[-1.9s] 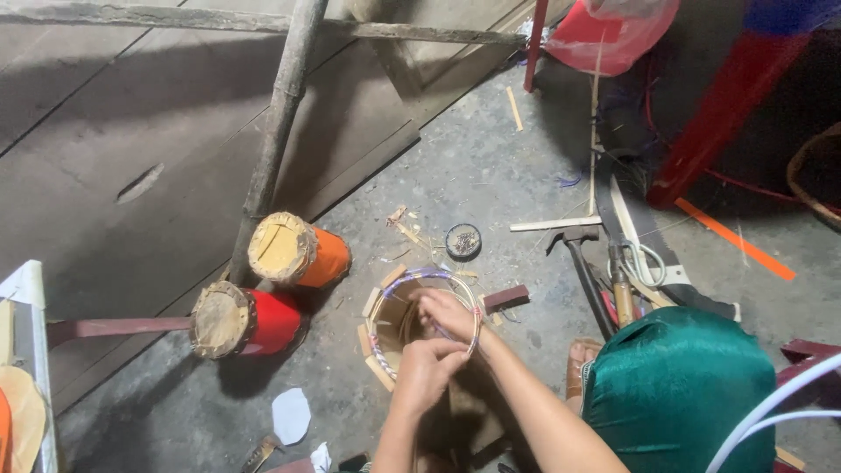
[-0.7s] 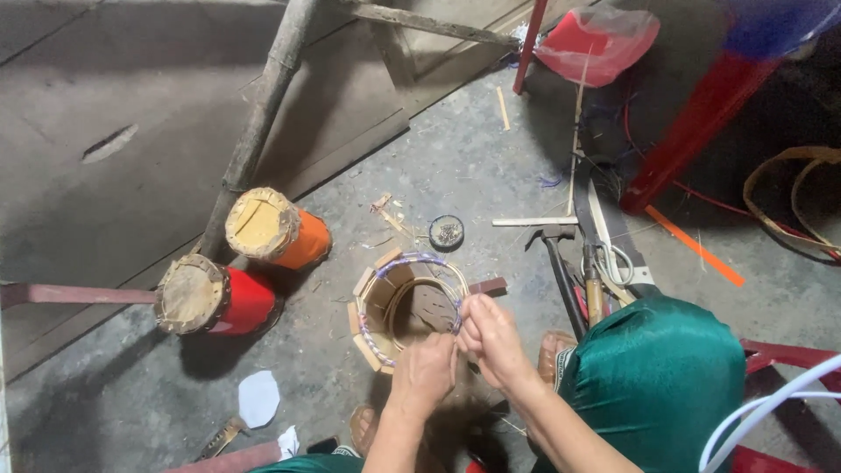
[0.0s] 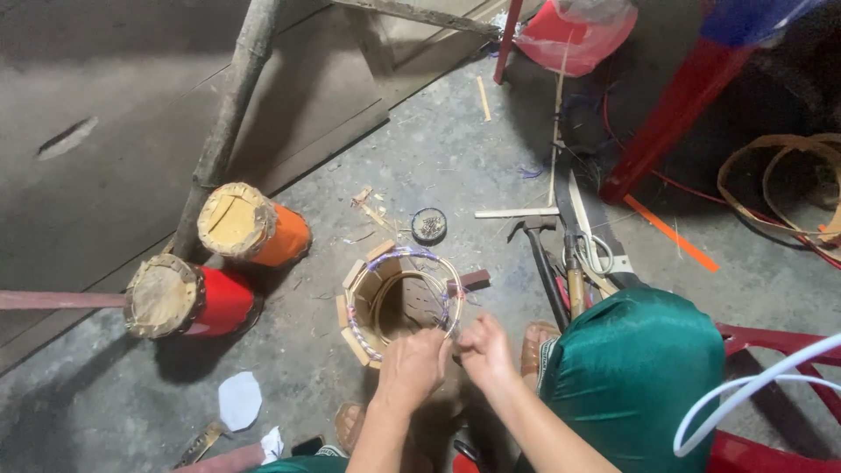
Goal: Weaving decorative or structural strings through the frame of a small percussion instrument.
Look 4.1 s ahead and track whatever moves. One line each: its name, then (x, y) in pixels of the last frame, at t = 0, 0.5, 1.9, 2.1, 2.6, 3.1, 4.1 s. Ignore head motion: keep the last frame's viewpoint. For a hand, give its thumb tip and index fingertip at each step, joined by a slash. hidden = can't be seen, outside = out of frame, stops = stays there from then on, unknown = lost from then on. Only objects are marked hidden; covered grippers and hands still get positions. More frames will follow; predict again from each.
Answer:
bamboo hoop wrapped in purple string: (405, 306) (399, 306) (384, 302) (385, 300) (377, 306) (387, 307) (396, 300)
thin purple string: (455, 343) (408, 319) (552, 329) (453, 344) (452, 363) (441, 378) (441, 344)
left hand: (446, 341)/(438, 355) (441, 346)/(434, 357) (436, 319)/(442, 330) (434, 317)/(442, 314) (427, 327)/(434, 322) (432, 333)/(432, 348) (440, 334)/(437, 307)
right hand: (485, 310)/(479, 321) (391, 284)/(390, 294) (563, 312)/(556, 279) (466, 325)/(454, 301) (445, 301)/(438, 317) (441, 326)/(442, 349) (422, 336)/(422, 333)

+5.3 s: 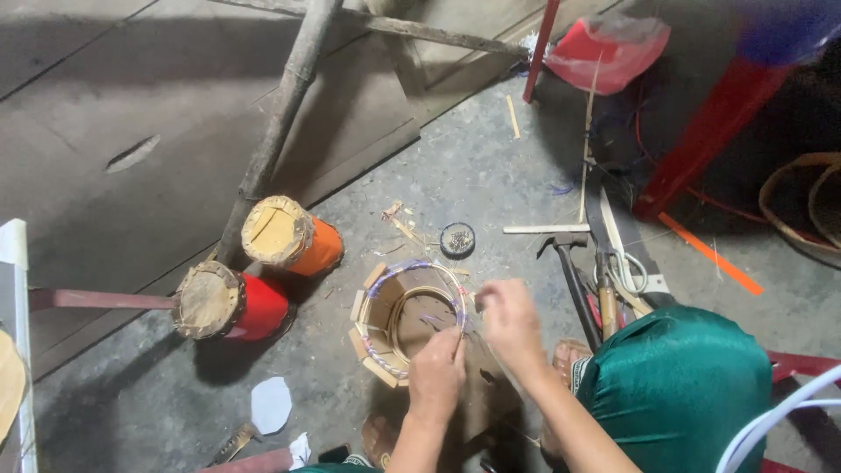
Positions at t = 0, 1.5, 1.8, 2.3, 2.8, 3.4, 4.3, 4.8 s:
bamboo hoop wrapped in purple string: (413, 319) (414, 316) (426, 317) (433, 317) (427, 315) (430, 318) (440, 318) (427, 321)
thin purple string: (457, 319) (482, 348) (479, 355) (440, 325) (473, 340) (470, 329) (484, 363) (449, 332)
left hand: (463, 341)/(464, 331) (463, 343)/(455, 361) (469, 349)/(459, 366) (467, 354)/(471, 360) (470, 349)/(479, 340) (466, 350)/(476, 348) (480, 360)/(473, 370) (475, 357)/(472, 356)
right hand: (486, 299)/(480, 290) (515, 312)/(512, 321) (488, 339)/(497, 341) (419, 285)/(420, 292) (469, 339)/(469, 346) (476, 323)/(471, 333) (496, 329)/(499, 332) (424, 296)/(429, 301)

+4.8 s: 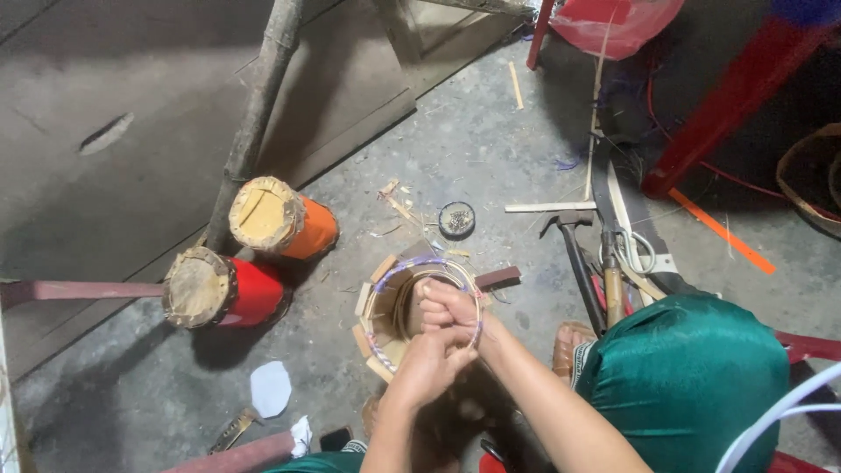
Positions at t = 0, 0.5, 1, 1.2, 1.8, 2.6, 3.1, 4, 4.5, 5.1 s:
bamboo hoop wrapped in purple string: (423, 317) (417, 314) (417, 315) (416, 314) (417, 308) (443, 311) (442, 310) (443, 306) (434, 307) (443, 309)
thin purple string: (447, 326) (449, 310) (447, 318) (451, 315) (458, 315) (476, 324) (445, 272) (446, 324) (466, 324) (500, 357)
left hand: (474, 355)/(472, 354) (471, 339)/(472, 332) (460, 344)/(469, 346) (461, 339)/(470, 326) (461, 335)/(460, 347) (486, 349)/(479, 345) (484, 354)/(471, 366) (459, 356)/(463, 357) (466, 355)/(464, 361) (481, 350)/(477, 357)
right hand: (420, 288)/(425, 293) (436, 282)/(438, 286) (449, 321)/(457, 318) (453, 311)/(453, 324) (467, 294)/(458, 305) (491, 299)/(483, 301) (446, 272)/(441, 283) (447, 308)/(443, 318) (469, 294)/(464, 307) (536, 324)/(532, 326)

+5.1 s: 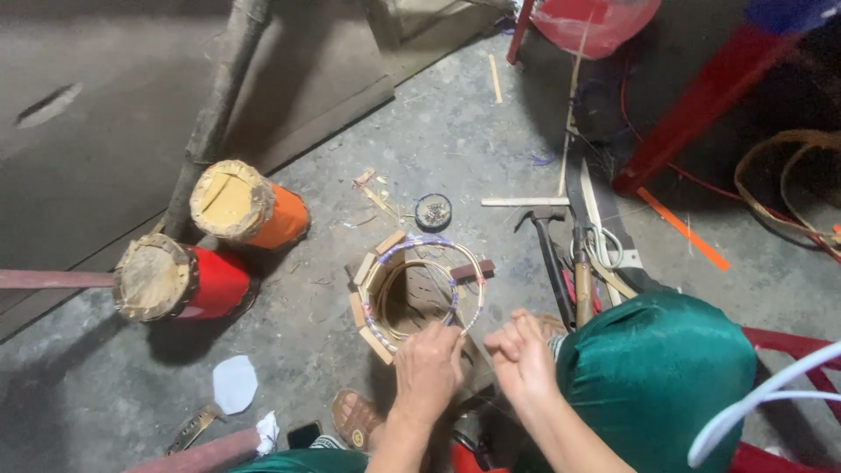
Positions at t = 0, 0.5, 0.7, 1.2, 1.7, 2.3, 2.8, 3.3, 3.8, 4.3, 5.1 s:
thin purple string: (478, 346) (436, 317) (433, 313) (444, 316) (427, 324) (437, 325) (465, 354) (469, 348) (447, 309) (455, 328) (444, 323)
left hand: (461, 338)/(457, 345) (459, 343)/(449, 343) (454, 330)/(445, 340) (434, 336)/(441, 359) (443, 336)/(444, 355) (443, 342)/(437, 340) (451, 344)/(440, 353) (432, 340)/(447, 309) (453, 355)/(454, 348) (445, 346)/(438, 356) (435, 341)/(440, 358)
right hand: (514, 312)/(511, 315) (427, 293)/(425, 298) (427, 297)/(424, 309) (443, 298)/(450, 295) (430, 324)/(424, 326) (431, 298)/(429, 307) (481, 327)/(486, 322) (488, 324)/(494, 321) (444, 298)/(448, 295) (487, 306)/(488, 291) (451, 320)/(448, 314)

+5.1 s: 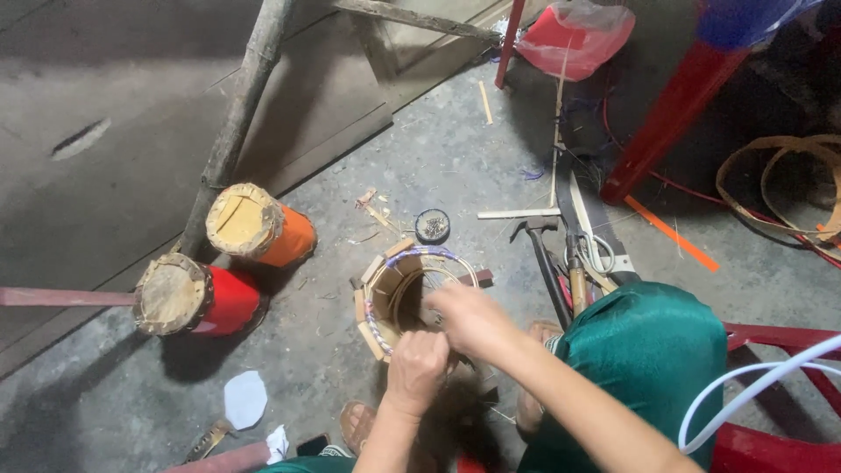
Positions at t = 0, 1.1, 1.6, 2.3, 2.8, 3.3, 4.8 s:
bamboo hoop wrapped in purple string: (422, 306) (407, 297) (399, 300) (410, 288) (419, 298) (418, 301) (430, 302)
thin purple string: (440, 323) (429, 334) (432, 326) (448, 337) (447, 350) (427, 324) (463, 334)
left hand: (433, 342)/(438, 357) (430, 349)/(428, 328) (425, 341)/(430, 328) (440, 332)/(440, 335) (450, 345)/(436, 354) (440, 340)/(433, 353) (448, 355)/(454, 337)
right hand: (447, 320)/(444, 315) (420, 319)/(421, 334) (425, 315)/(433, 332) (455, 370)/(454, 384) (441, 385)/(441, 379) (442, 329)/(419, 324) (485, 308)/(490, 327)

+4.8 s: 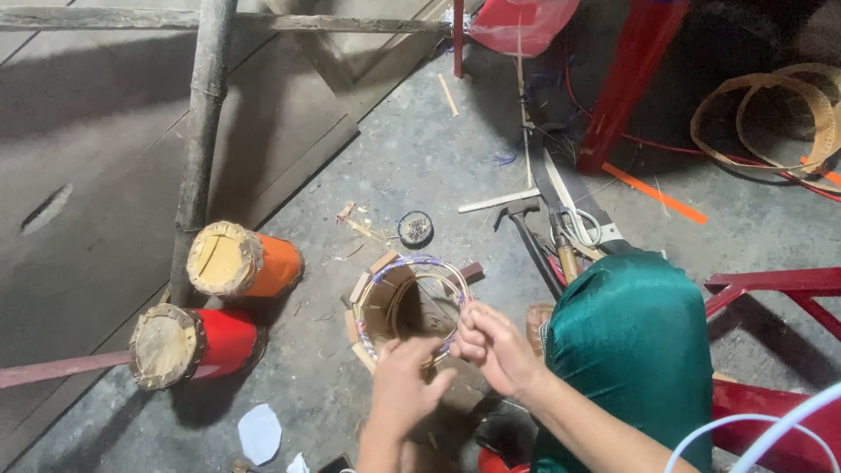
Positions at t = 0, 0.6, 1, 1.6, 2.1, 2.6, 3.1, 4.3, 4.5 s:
bamboo hoop wrapped in purple string: (414, 314) (419, 315) (435, 321) (413, 318) stops
thin purple string: (449, 343) (464, 359) (467, 350) (427, 336) (423, 340) (455, 338) (451, 341) (463, 339) (452, 338)
left hand: (440, 365)/(444, 346) (451, 363)/(450, 363) (472, 363)/(458, 365) (430, 349)/(436, 359) (446, 357)/(440, 359) (453, 349)/(452, 339) (453, 345)/(452, 332) (454, 348)/(443, 360) (451, 347)/(442, 360)
right hand: (469, 312)/(475, 331) (500, 330)/(509, 353) (474, 318)/(480, 335) (436, 331)/(431, 325) (445, 350)/(439, 360) (468, 340)/(453, 324) (452, 347)/(454, 359) (508, 337)/(494, 331) (462, 328)/(445, 324)

